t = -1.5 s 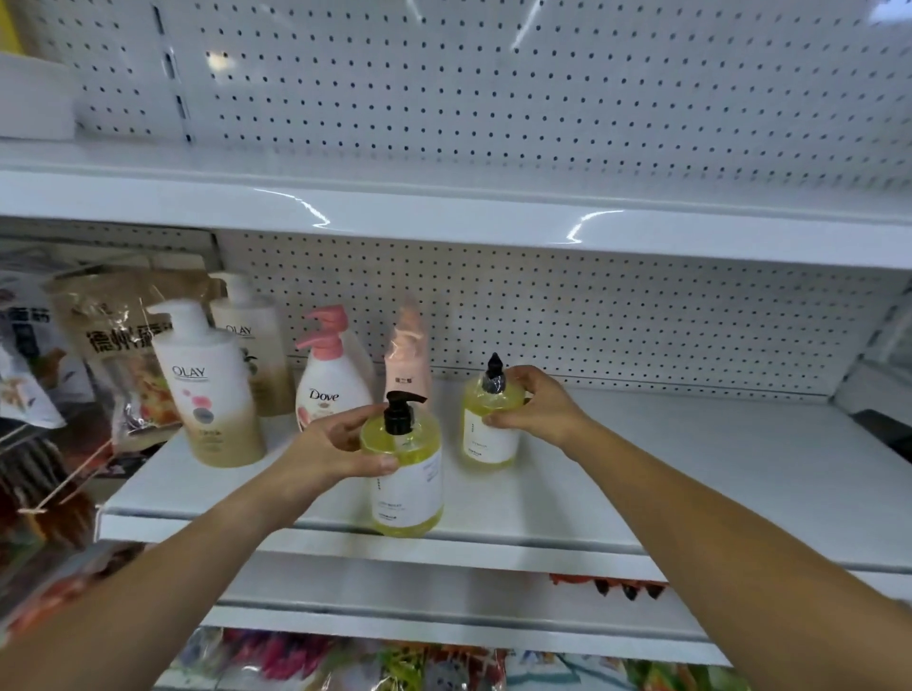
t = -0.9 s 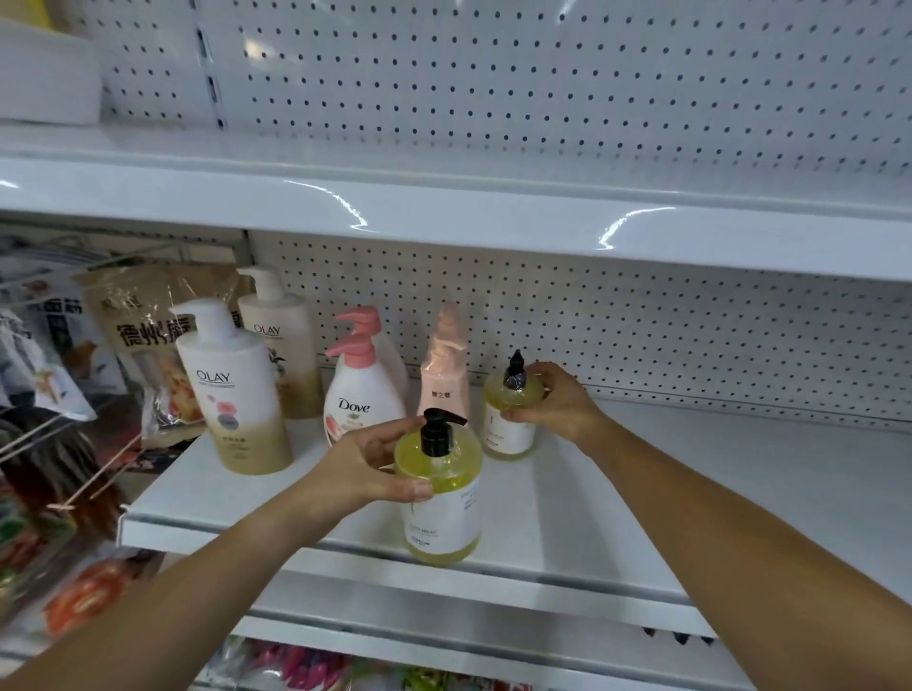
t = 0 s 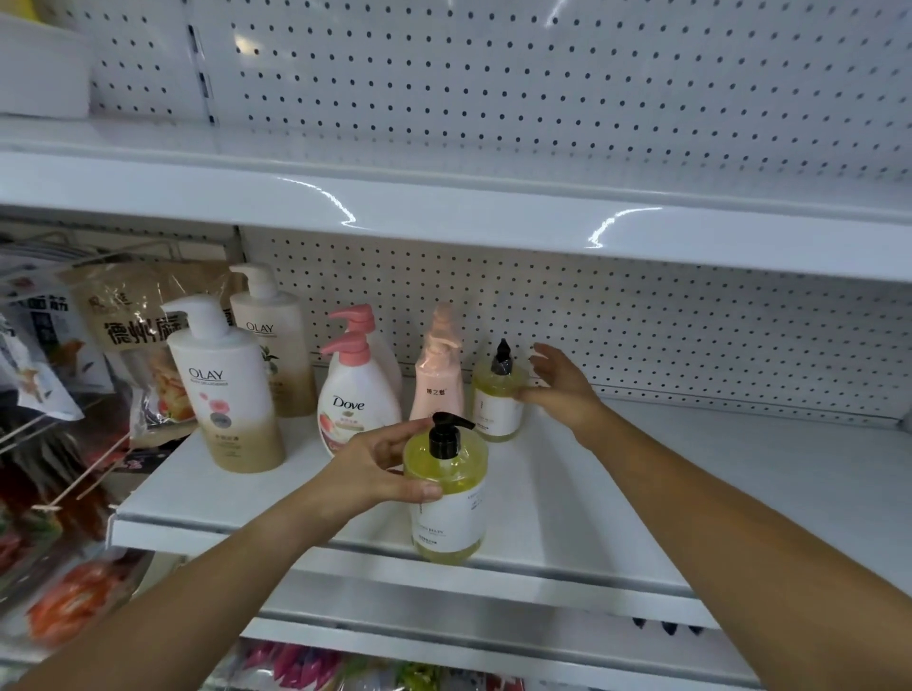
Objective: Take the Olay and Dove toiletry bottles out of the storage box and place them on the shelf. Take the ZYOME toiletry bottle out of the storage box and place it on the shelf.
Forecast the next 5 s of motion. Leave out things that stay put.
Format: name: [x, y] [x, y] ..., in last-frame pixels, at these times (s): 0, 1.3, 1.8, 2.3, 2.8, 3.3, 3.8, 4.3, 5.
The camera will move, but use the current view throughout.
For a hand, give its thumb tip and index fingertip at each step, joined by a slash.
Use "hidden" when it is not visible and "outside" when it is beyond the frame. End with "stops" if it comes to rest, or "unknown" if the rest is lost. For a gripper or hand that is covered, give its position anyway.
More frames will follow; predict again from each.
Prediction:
yellow bottle with black pump: [446, 493] [493, 475] [509, 446] [501, 438] [501, 438] [501, 442] [516, 462] [516, 462] hidden
left hand: [442, 499]/[439, 429] [493, 487]/[477, 414] [462, 378]/[451, 324] [454, 386]/[454, 338] [449, 387]/[454, 343] [439, 376]/[458, 342] [379, 511]/[335, 467] outside outside
right hand: [510, 395]/[529, 348] [476, 532]/[498, 446] [489, 493]/[519, 427] [475, 480]/[511, 419] [477, 483]/[511, 421] [498, 469]/[529, 411] [525, 472]/[524, 419] outside/[196, 648] outside

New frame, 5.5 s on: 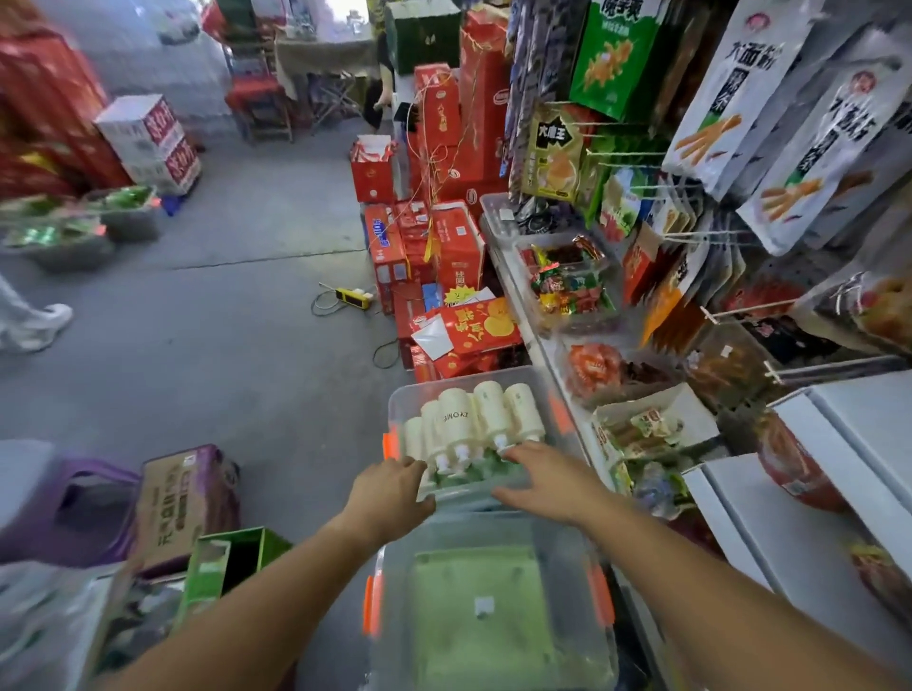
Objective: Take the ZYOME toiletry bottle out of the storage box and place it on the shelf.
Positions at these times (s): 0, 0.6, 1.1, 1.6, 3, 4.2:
cream ZYOME pump bottle: [493, 410] [493, 410] [493, 410] [493, 410] [592, 299] hidden
cream ZYOME pump bottle: [457, 420] [457, 420] [457, 420] [457, 420] [480, 302] hidden
left hand: [434, 493]/[423, 474] [425, 484]/[426, 460] [422, 439]/[449, 412] [444, 421]/[476, 408] [500, 334]/[477, 286] unknown
right hand: [493, 488]/[504, 455] [482, 473]/[488, 446] [514, 427]/[500, 408] [500, 407]/[475, 395] [578, 304]/[595, 281] unknown

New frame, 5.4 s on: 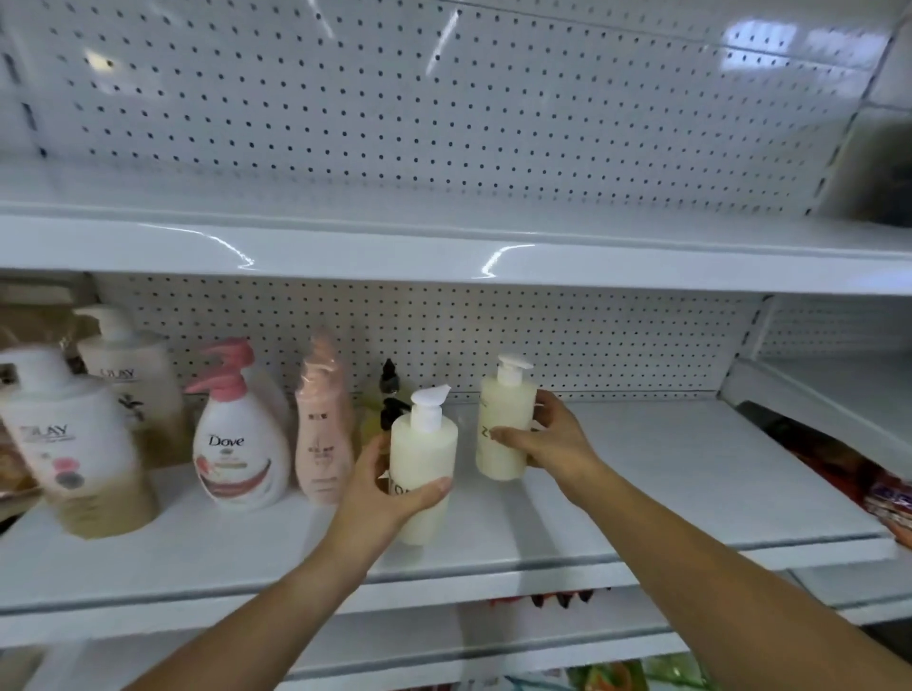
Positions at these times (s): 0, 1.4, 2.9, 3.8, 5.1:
cream ZYOME pump bottle: [504, 423] [452, 409] [454, 388] stops
cream ZYOME pump bottle: [422, 470] [403, 482] [489, 458] [457, 446] [458, 451]
left hand: [452, 486]/[411, 428] [430, 497]/[387, 447] [503, 480]/[461, 433] [421, 448]/[416, 399] [419, 447]/[421, 395]
right hand: [491, 435]/[515, 396] [445, 424]/[455, 387] [464, 501]/[495, 437] [441, 482]/[463, 430] [474, 467]/[499, 408]

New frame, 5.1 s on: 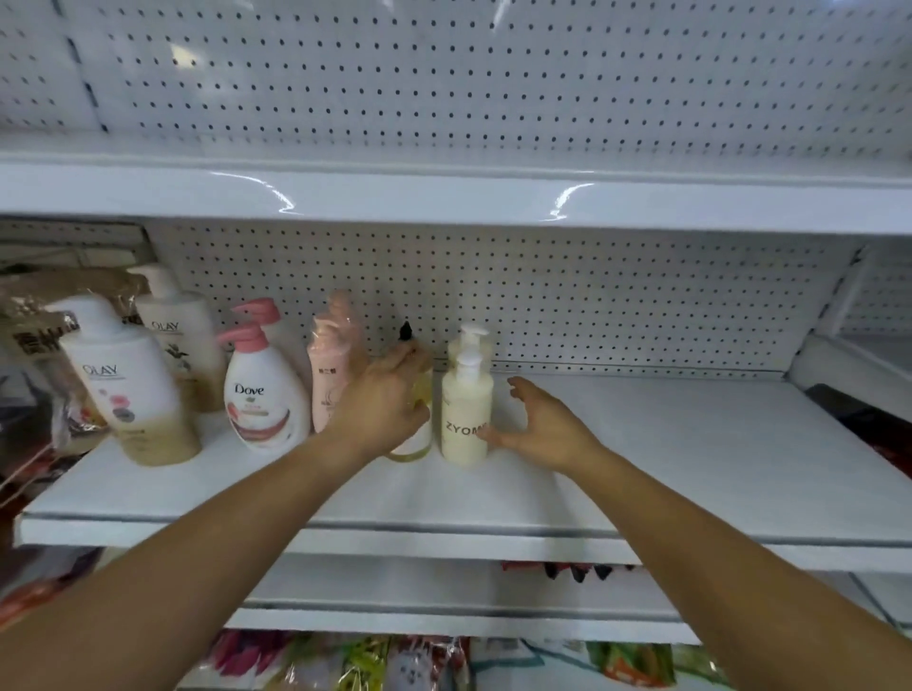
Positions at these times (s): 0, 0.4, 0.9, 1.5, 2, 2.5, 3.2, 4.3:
left hand: [420, 405]/[427, 355] [412, 475]/[364, 441] [188, 652]/[119, 644] outside outside outside outside outside
right hand: [475, 429]/[511, 374] [492, 464]/[492, 397] [252, 612]/[251, 505] outside outside outside outside outside

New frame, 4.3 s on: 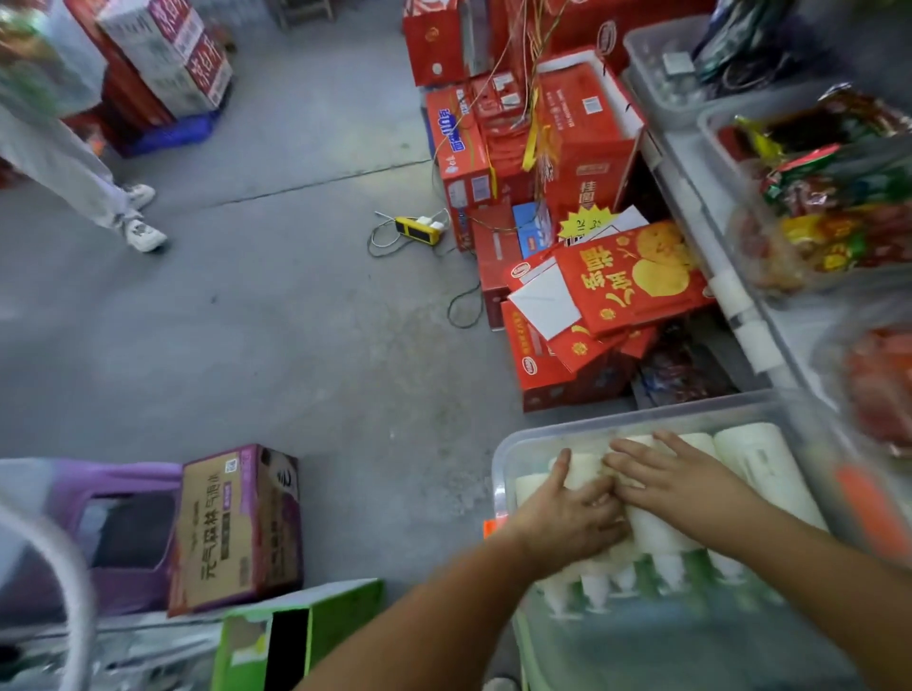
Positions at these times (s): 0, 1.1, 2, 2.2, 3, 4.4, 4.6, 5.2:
cream ZYOME pump bottle: [656, 506] outside hidden hidden hidden hidden hidden hidden
cream ZYOME pump bottle: [586, 513] [819, 527] hidden hidden hidden hidden hidden hidden
left hand: [551, 547]/[584, 527] outside/[815, 443] unknown
right hand: [662, 500]/[649, 500] outside unknown

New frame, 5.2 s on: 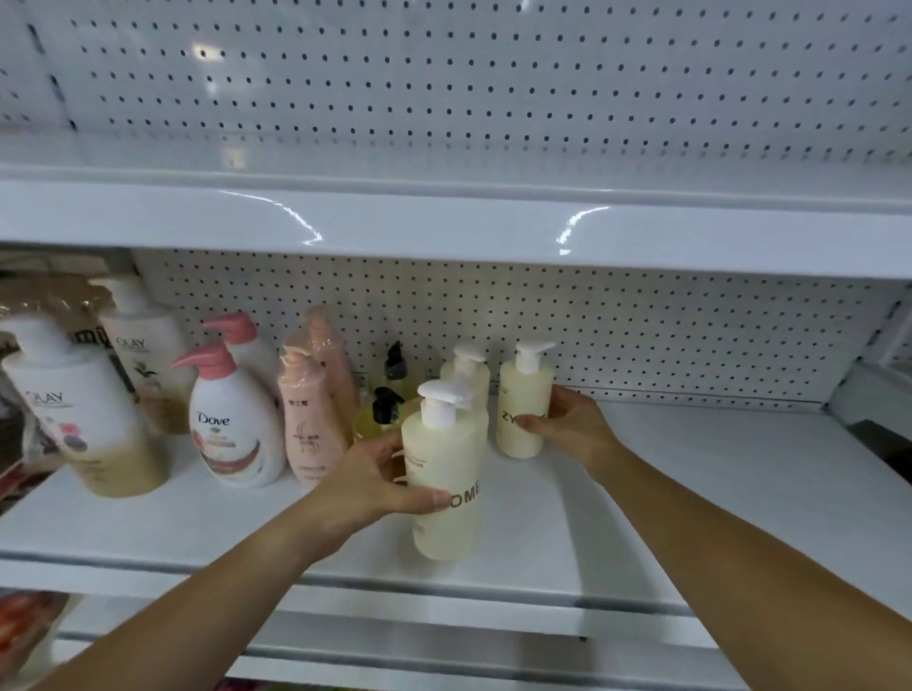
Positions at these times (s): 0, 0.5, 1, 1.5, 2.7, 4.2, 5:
cream ZYOME pump bottle: [523, 406] [515, 405] [521, 380] [521, 380] [521, 380] hidden hidden
cream ZYOME pump bottle: [443, 479] [444, 474] [485, 453] [534, 462] [518, 451] hidden hidden
left hand: [448, 504]/[444, 442] [448, 501]/[444, 441] [498, 476]/[469, 397] [536, 478]/[531, 399] [464, 424]/[484, 390] outside outside
right hand: [516, 422]/[524, 392] [514, 429]/[517, 394] [563, 451]/[550, 406] [520, 514]/[531, 441] [500, 496]/[517, 448] outside outside

